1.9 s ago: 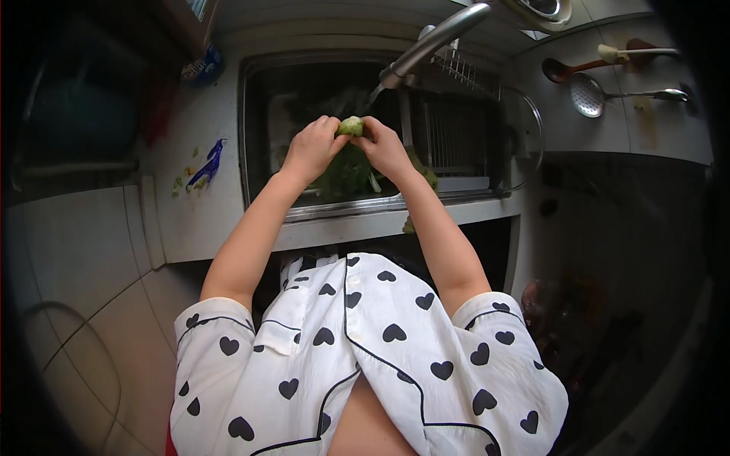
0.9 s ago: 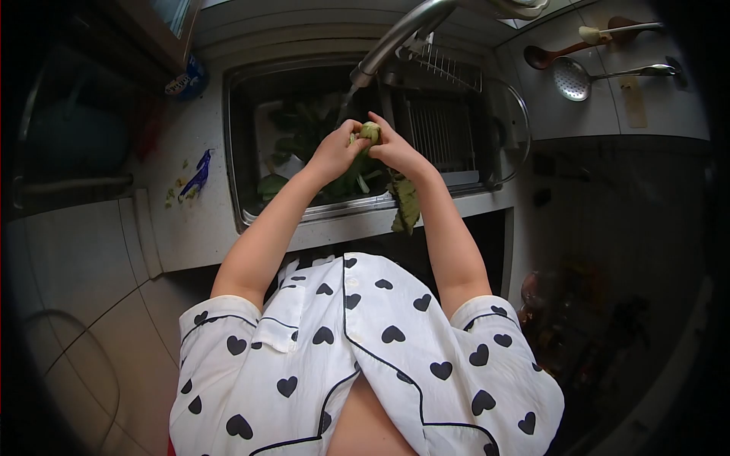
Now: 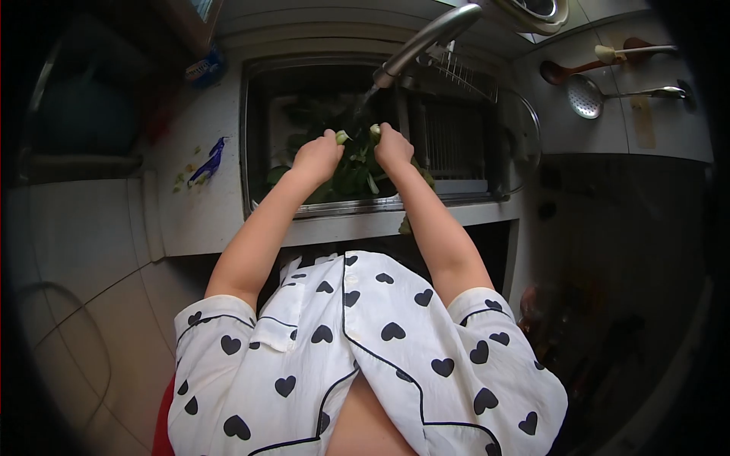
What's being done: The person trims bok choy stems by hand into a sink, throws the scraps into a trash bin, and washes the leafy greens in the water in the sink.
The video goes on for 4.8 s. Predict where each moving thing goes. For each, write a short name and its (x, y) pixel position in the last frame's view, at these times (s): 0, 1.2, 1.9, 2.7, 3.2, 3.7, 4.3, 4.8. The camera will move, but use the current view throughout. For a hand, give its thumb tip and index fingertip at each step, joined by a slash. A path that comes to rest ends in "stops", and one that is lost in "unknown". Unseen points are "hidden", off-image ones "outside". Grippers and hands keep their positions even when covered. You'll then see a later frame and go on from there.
bok choy head: (374, 135) (309, 114) (317, 96) (308, 82) (313, 105) (315, 104) (317, 94) (322, 99)
left hand: (341, 145)/(328, 143) (300, 124)/(293, 124) (293, 97)/(294, 107) (308, 88)/(303, 83) (309, 112)/(299, 111) (307, 109)/(299, 113) (315, 99)/(321, 98) (318, 105)/(309, 107)
right hand: (378, 142)/(381, 133) (324, 126)/(321, 112) (312, 107)/(310, 99) (311, 96)/(309, 88) (326, 110)/(324, 104) (328, 109)/(328, 105) (317, 102)/(313, 105) (322, 113)/(321, 114)

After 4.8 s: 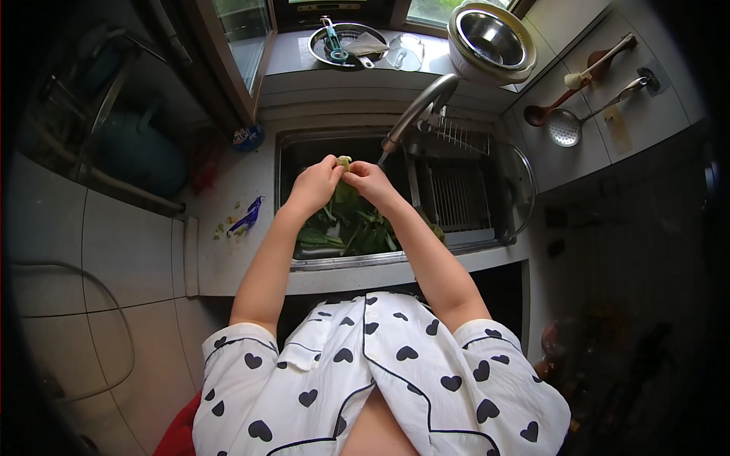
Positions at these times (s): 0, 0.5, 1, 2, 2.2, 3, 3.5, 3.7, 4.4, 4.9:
bok choy head: (343, 164) (343, 171) (343, 170) (358, 184) (366, 188) hidden hidden hidden hidden hidden
bok choy head: hidden hidden hidden hidden hidden hidden (320, 217) (329, 203) (338, 191) (347, 194)
left hand: (341, 168)/(334, 171) (338, 178)/(331, 178) (329, 170)/(327, 158) (359, 187)/(355, 193) (364, 184)/(362, 193) (301, 202)/(307, 205) (288, 218)/(292, 216) (296, 212)/(296, 214) (334, 195)/(332, 186) (341, 199)/(335, 194)
right hand: (344, 175)/(343, 176) (340, 175)/(340, 178) (341, 173)/(335, 174) (365, 188)/(364, 187) (372, 189)/(371, 186) (329, 218)/(328, 215) (323, 229)/(325, 222) (328, 199)/(329, 199) (353, 193)/(346, 207) (348, 201)/(349, 189)

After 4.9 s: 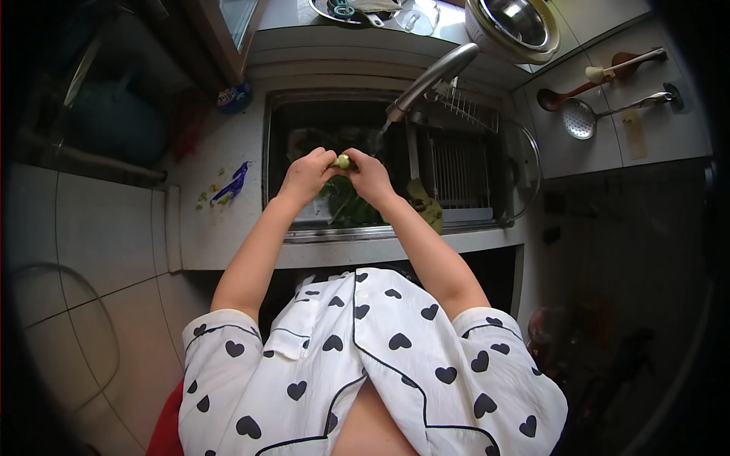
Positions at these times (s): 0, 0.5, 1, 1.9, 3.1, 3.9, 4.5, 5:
left hand: (336, 169)/(330, 163) (336, 166)/(330, 156) (335, 169)/(324, 169) (323, 167)/(318, 162) (326, 160)/(320, 152) (325, 164)/(323, 149) (328, 165)/(325, 164) (336, 172)/(332, 166)

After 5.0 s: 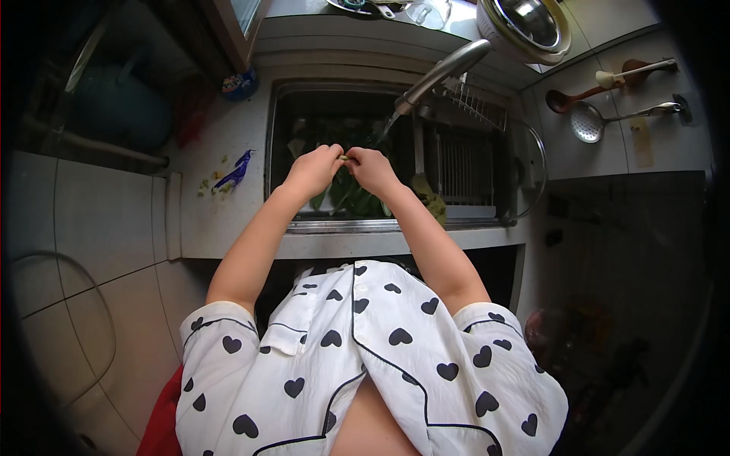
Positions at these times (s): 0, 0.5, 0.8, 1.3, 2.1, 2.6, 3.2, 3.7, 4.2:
bok choy head: (343, 158) (358, 169) (352, 163) hidden hidden hidden hidden hidden hidden
purple plastic tape strip: (235, 173) (235, 173) (235, 173) (235, 173) (223, 174) (208, 180) (215, 176) (232, 202) (223, 180)
bok choy stem scraps: (212, 184) (212, 184) (212, 184) (212, 184) (212, 184) (215, 185) (220, 179) (231, 199) (225, 184)
left hand: (341, 163)/(337, 156) (355, 172)/(351, 173) (350, 162)/(352, 168) (337, 161)/(344, 162) (205, 195)/(206, 193) (210, 190)/(198, 178) (224, 184)/(218, 171) (235, 198)/(232, 192) (225, 189)/(215, 178)
right hand: (348, 162)/(348, 161) (363, 173)/(363, 170) (362, 166)/(361, 163) (353, 161)/(353, 156) (238, 193)/(238, 149) (221, 183)/(208, 163) (223, 180)/(214, 169) (234, 188)/(230, 187) (226, 183)/(226, 169)

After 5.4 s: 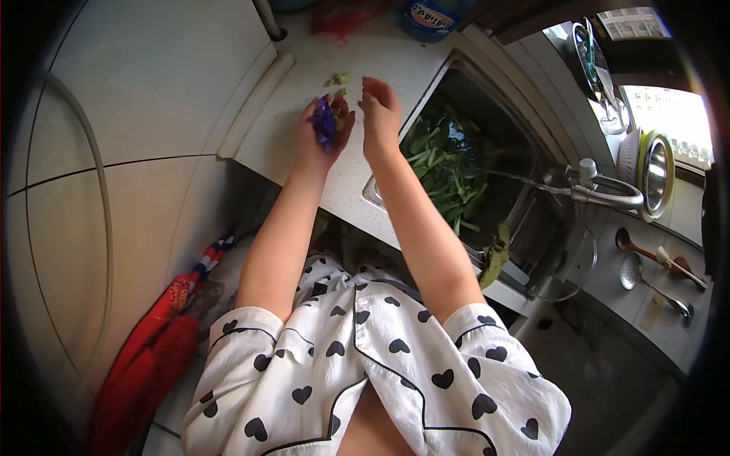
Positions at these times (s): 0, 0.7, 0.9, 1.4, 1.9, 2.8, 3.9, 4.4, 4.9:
purple plastic tape strip: (324, 123) (320, 115) (319, 121) (311, 122) (317, 139) (297, 274) hidden hidden hidden
bok choy stem scraps: (336, 117) (314, 116) (314, 112) (301, 124) (312, 142) (293, 282) hidden hidden hidden
left hand: (315, 100)/(327, 99) (301, 98)/(316, 92) (304, 97)/(319, 93) (295, 102)/(303, 101) (306, 123)/(317, 121) (284, 274)/(288, 268) (260, 291)/(264, 284) (343, 310)/(347, 279) (500, 207)/(497, 196)
right hand: (360, 96)/(363, 81) (328, 101)/(325, 94) (324, 107)/(315, 93) (339, 87)/(333, 77) (343, 133)/(332, 121) (302, 258)/(294, 262) (274, 277)/(267, 281) (382, 291)/(365, 276) (513, 215)/(504, 203)

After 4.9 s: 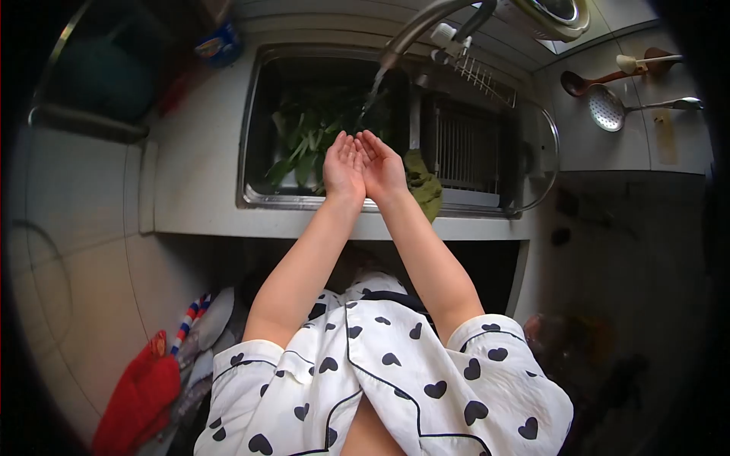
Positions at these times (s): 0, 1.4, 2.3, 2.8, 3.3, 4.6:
pile of bok choy leaves: (314, 139) (329, 132) (331, 139) (327, 147) (326, 143) (323, 130)
left hand: (338, 140)/(345, 132) (324, 142)/(309, 126) (323, 128)/(321, 118) (320, 139)/(313, 127) (322, 143)/(309, 126) (326, 125)/(327, 110)
right hand: (376, 138)/(363, 133) (350, 143)/(372, 129) (347, 132)/(348, 128) (337, 137)/(356, 122) (340, 130)/(360, 129) (348, 115)/(353, 112)

